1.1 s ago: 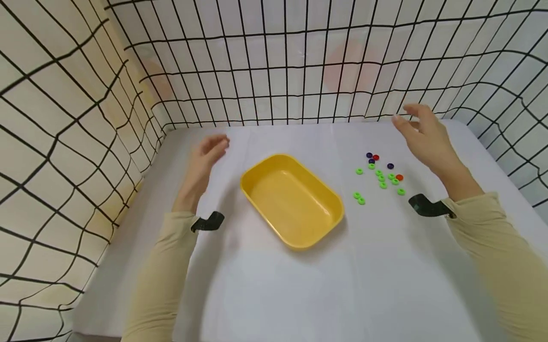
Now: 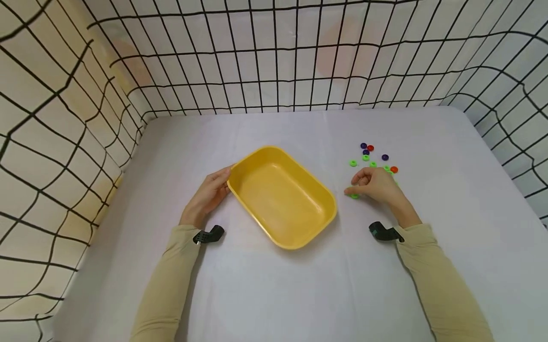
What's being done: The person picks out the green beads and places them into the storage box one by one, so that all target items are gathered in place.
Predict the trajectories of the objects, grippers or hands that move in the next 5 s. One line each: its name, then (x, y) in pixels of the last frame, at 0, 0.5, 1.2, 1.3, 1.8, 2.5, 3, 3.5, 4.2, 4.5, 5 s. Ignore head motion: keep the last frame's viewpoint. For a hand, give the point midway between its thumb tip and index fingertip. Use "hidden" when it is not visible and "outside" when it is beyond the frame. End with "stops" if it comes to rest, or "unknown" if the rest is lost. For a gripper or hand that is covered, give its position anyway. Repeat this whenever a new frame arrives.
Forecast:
green ring bead: (350, 191) (349, 191) (351, 186) (351, 185) (350, 159) (243, 187) stops
right hand: (353, 187) (353, 192) (353, 185) (353, 185) (351, 159) (248, 186) (243, 187) (257, 161) (345, 171) (357, 190) (359, 196)

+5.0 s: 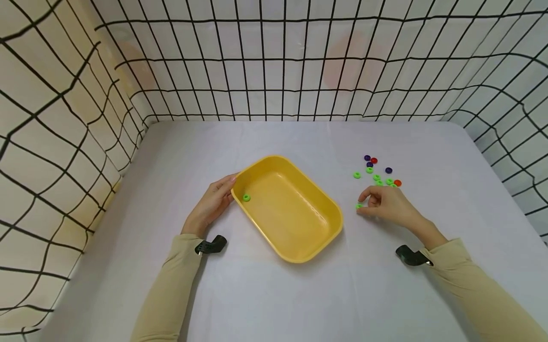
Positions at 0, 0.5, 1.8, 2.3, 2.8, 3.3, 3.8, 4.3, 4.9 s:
green ring bead: (360, 206) (360, 205) (251, 188) (254, 190) stops
right hand: (363, 208) (363, 207) (253, 190) (256, 190) (254, 187) (327, 151) (359, 172) (362, 178) (360, 179)

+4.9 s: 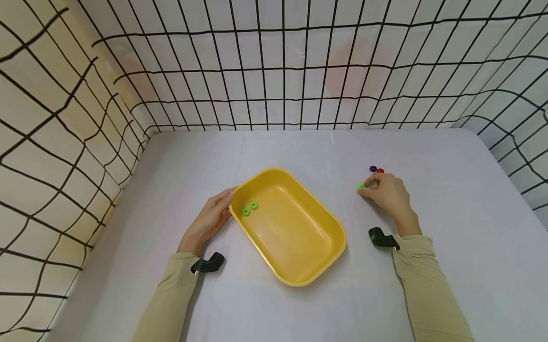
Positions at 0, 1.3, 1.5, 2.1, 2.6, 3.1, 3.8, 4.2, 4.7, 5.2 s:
green ring bead: (360, 187) (262, 191) (261, 195) stops
right hand: (365, 190) (270, 188) (268, 193) (268, 196) (267, 192) (303, 168) (378, 181) (382, 182) stops

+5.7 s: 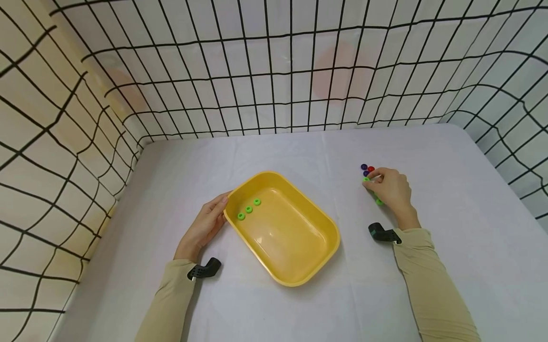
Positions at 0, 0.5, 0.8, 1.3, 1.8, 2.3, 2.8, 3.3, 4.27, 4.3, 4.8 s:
green ring bead: (366, 180) (355, 168) (300, 159) (262, 186) (263, 189) (264, 192) stops
green ring bead: (398, 208) (398, 208) (398, 208) (398, 208) (398, 208) (398, 208) (398, 208) (398, 208) (400, 207) (400, 206) (392, 193)
right hand: (370, 181) (357, 169) (304, 161) (268, 186) (269, 192) (269, 193) (274, 179) (373, 183) (404, 208) (404, 208) (393, 196)

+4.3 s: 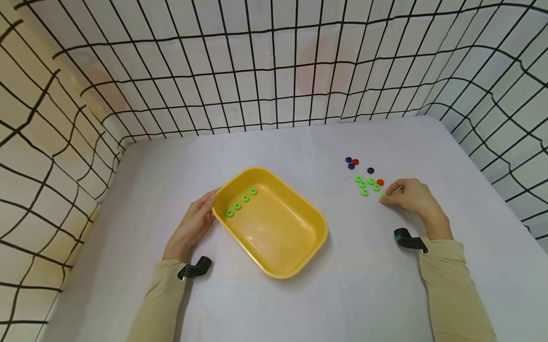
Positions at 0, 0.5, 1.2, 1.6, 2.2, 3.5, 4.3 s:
green ring bead: (383, 197) (375, 184) (252, 189) (236, 213) (235, 221) stops
right hand: (387, 198) (376, 187) (260, 190) (242, 214) (239, 222) (282, 176) (378, 185)

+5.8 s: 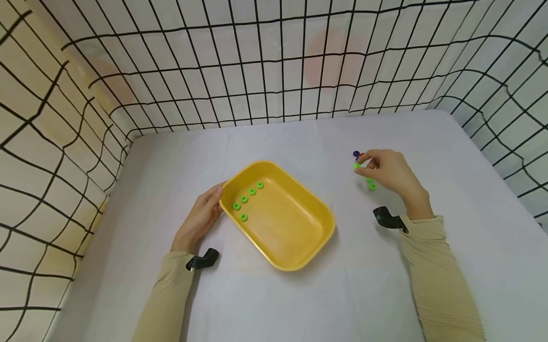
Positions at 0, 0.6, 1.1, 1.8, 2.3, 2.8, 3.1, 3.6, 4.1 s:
green ring bead: (357, 166) (253, 184) (248, 203) (251, 207) stops
right hand: (358, 168) (259, 185) (254, 206) (255, 208) (255, 192) (304, 171) (344, 166) (379, 168) (379, 173)

